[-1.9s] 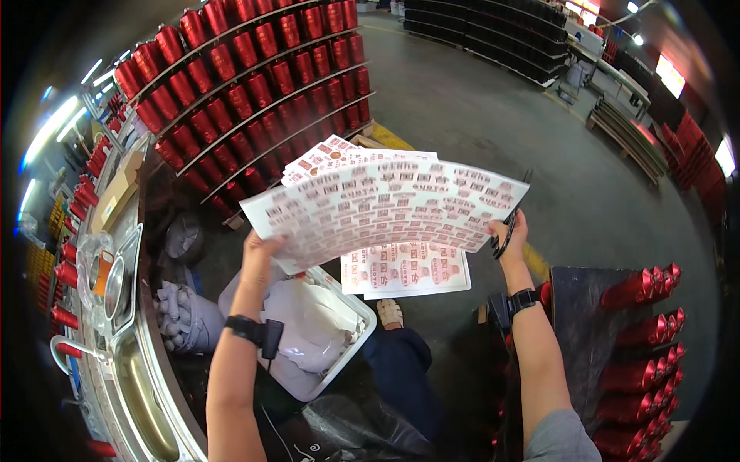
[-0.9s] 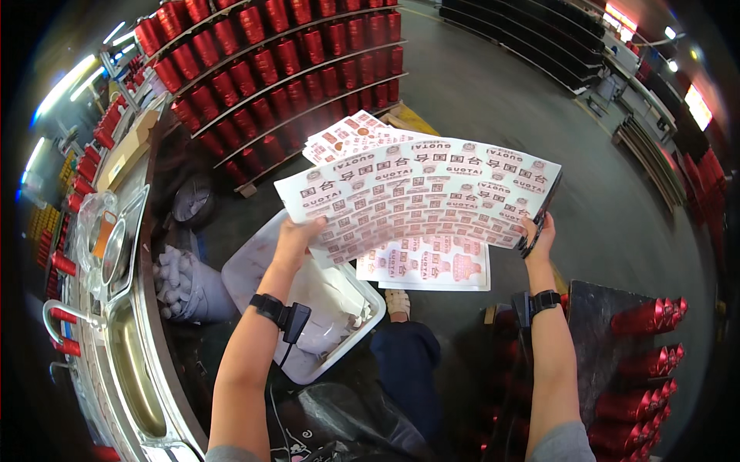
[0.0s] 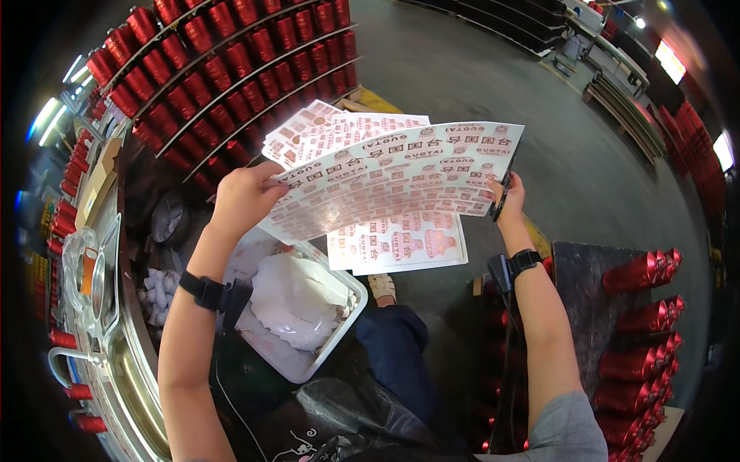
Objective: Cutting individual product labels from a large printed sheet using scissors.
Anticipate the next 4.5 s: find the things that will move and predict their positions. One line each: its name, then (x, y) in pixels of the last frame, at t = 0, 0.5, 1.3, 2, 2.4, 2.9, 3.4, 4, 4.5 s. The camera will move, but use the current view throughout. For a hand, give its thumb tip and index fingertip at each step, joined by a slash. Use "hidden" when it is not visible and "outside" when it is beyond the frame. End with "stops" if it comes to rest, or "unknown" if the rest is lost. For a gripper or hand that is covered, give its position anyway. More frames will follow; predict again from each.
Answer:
white sheet of red printed labels: (391, 177) (387, 178) (358, 180) (198, 300) (137, 345) (182, 358) (206, 323) (254, 296) (237, 294)
black-handled scissors: (503, 192) (505, 189) (464, 261) (433, 378) (379, 413) (362, 453) (372, 434) (399, 402) (401, 391)
left hand: (282, 187)/(278, 168) (341, 163)/(334, 155) (262, 216)/(268, 209) (195, 368)/(196, 348) (148, 404)/(149, 386) (144, 385)/(143, 368) (167, 353)/(174, 339) (231, 338)/(235, 329) (212, 346)/(216, 335)
right hand: (490, 179)/(499, 169) (490, 178)/(498, 169) (454, 258)/(451, 246) (402, 392)/(402, 354) (347, 416)/(354, 393) outside/(351, 454) (364, 449)/(359, 434) (389, 411)/(389, 402) (393, 405)/(388, 392)

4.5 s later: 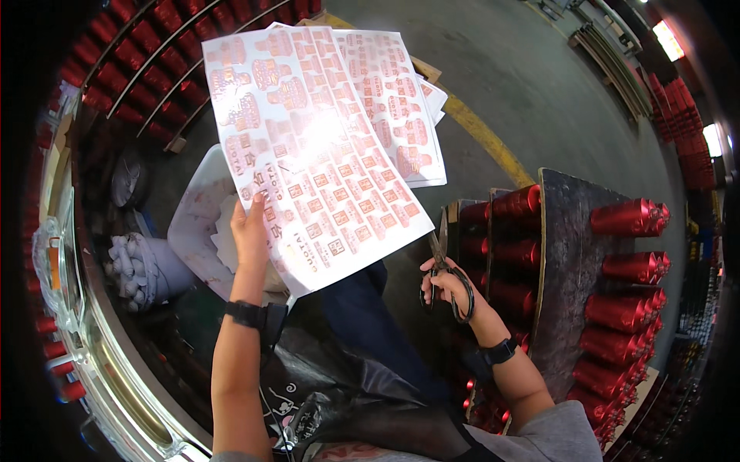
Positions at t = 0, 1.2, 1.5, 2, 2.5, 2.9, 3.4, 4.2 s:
white sheet of red printed labels: (312, 150) (190, 180) (208, 197) (255, 160) (432, 97) (423, 158) (423, 170) (424, 167)
black-handled scissors: (442, 266) (344, 233) (335, 242) (334, 246) (403, 253) (444, 279) (458, 255) (455, 244)
left hand: (258, 195)/(262, 188) (176, 255)/(168, 244) (170, 250)/(165, 240) (198, 174)/(193, 169) (383, 73)/(379, 66) (388, 152)/(388, 151) (388, 163)/(385, 163) (391, 160)/(389, 159)
right hand: (434, 277)/(427, 268) (340, 244)/(333, 245) (330, 250)/(325, 251) (328, 252)/(324, 254) (396, 263)/(390, 257) (440, 293)/(432, 283) (451, 263)/(448, 258) (451, 252)/(446, 248)

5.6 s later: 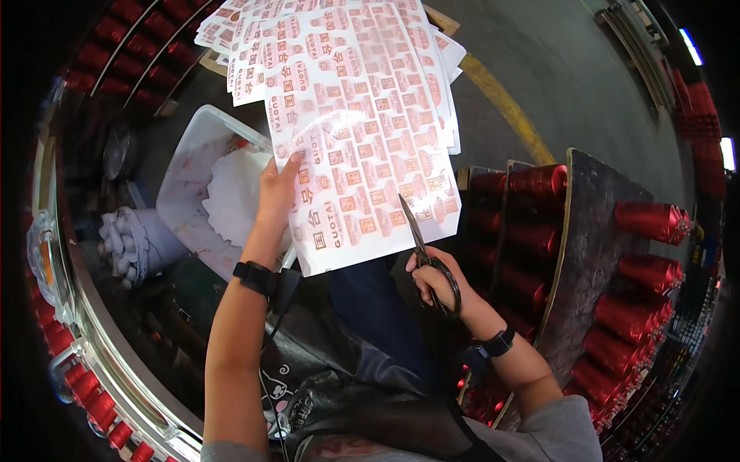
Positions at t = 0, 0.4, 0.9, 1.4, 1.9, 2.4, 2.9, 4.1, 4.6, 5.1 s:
white sheet of red printed labels: (356, 129) (362, 130) (351, 125) (350, 122) (344, 121) (341, 119) (341, 124) (332, 121) (325, 116) (323, 114)
black-handled scissors: (423, 254) (431, 240) (412, 225) (411, 223) (408, 206) (403, 204) (399, 193) (393, 166) (385, 159) (392, 161)
left hand: (298, 154)/(303, 150) (303, 157)/(307, 154) (298, 153)/(301, 144) (297, 152)/(299, 144) (295, 151)/(301, 146) (294, 150)/(299, 143) (293, 153)/(297, 147) (284, 154)/(289, 147) (281, 156)/(287, 149) (278, 151)/(283, 149)
right hand: (417, 273)/(411, 269) (425, 256)/(414, 252) (403, 233)/(393, 227) (403, 231)/(394, 232) (395, 211)/(384, 204) (391, 213)/(383, 208) (387, 201)/(379, 190) (382, 166)/(366, 168) (380, 167)/(367, 163) (379, 166)/(372, 166)

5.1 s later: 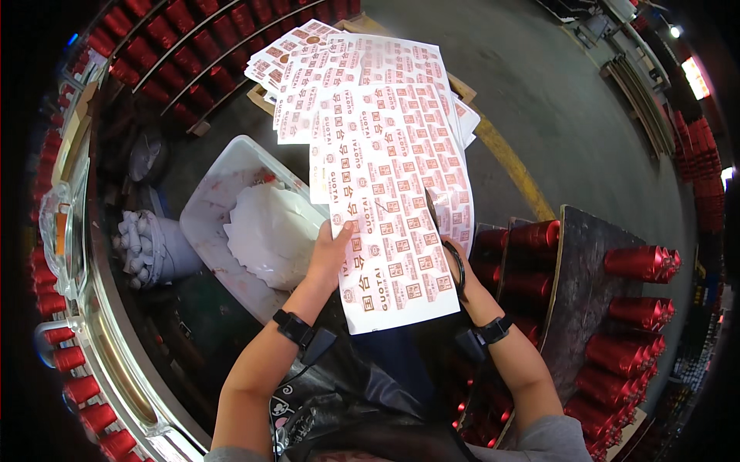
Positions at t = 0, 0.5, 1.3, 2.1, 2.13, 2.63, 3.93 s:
white sheet of red printed labels: (388, 194) (387, 194) (388, 191) (369, 207) (368, 209) (370, 192) (366, 194)
black-handled scissors: (441, 238) (440, 238) (438, 235) (448, 262) (448, 262) (447, 248) (441, 224)
left hand: (350, 222)/(350, 218) (351, 225)/(349, 224) (351, 172)/(356, 174) (322, 229)/(324, 214) (321, 232)/(322, 218) (322, 221)/(320, 206) (326, 229)/(326, 213)
right hand: (431, 242)/(424, 240) (432, 241)/(424, 241) (432, 237)/(421, 236) (427, 280)/(421, 253) (425, 281)/(421, 254) (444, 258)/(424, 249) (427, 236)/(416, 210)

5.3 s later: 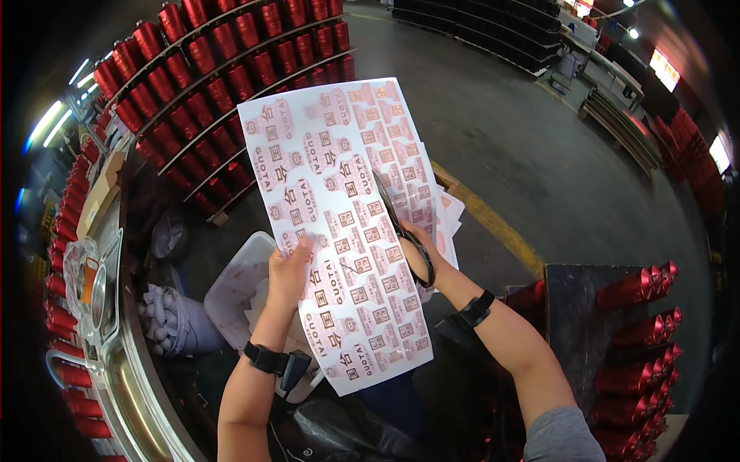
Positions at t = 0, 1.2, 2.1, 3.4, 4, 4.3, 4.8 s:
white sheet of red printed labels: (341, 229) (343, 233) (343, 235) (346, 244) (351, 244) (347, 240) (347, 240)
black-handled scissors: (399, 229) (385, 198) (382, 190) (372, 176) (370, 169) (369, 161) (367, 154)
left hand: (308, 239)/(312, 229) (313, 239)/(319, 233) (315, 243)/(319, 236) (319, 246)/(324, 238) stops
right hand: (388, 233)/(375, 227) (370, 197)/(359, 201) (376, 182)/(356, 200) (364, 171)/(354, 185) (362, 166)/(352, 177) (362, 156)/(350, 171) (358, 147)/(344, 162)

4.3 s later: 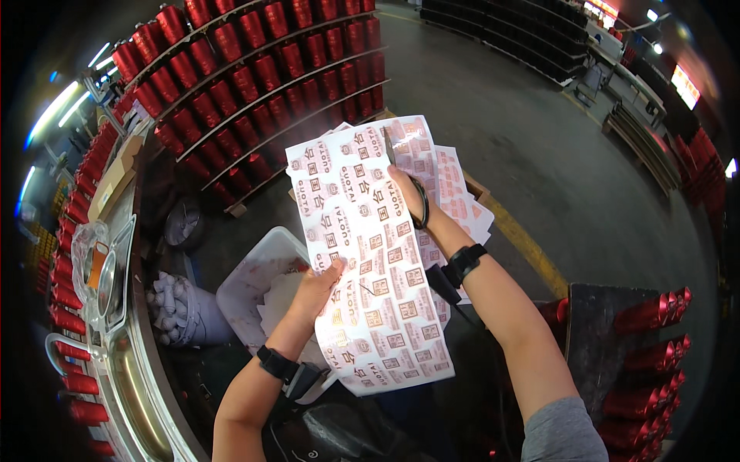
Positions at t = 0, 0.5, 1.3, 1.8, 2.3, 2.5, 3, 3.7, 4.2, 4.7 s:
white sheet of red printed labels: (368, 254) (367, 254) (368, 251) (366, 251) (366, 254) (370, 255) (363, 243) (373, 289) (410, 360) (414, 361)
black-handled scissors: (398, 173) (396, 165) (407, 156) (406, 156) (404, 148) (413, 154) (440, 212) (455, 309) (518, 358) (523, 382)
left hand: (339, 260)/(345, 251) (336, 259)/(345, 253) (338, 249)/(342, 243) (338, 250)/(340, 244) (334, 250)/(337, 247) (343, 252)/(347, 252) (335, 251)/(340, 251) (314, 312)/(327, 290) (284, 434)/(298, 406) (307, 429)/(303, 396)
right hand: (391, 168)/(376, 181) (387, 157)/(371, 171) (400, 147)/(379, 155) (399, 149)/(385, 156) (393, 138)/(377, 147) (401, 143)/(389, 151) (433, 205)/(424, 214) (426, 312)/(418, 272) (487, 351)/(496, 306) (495, 374)/(513, 332)

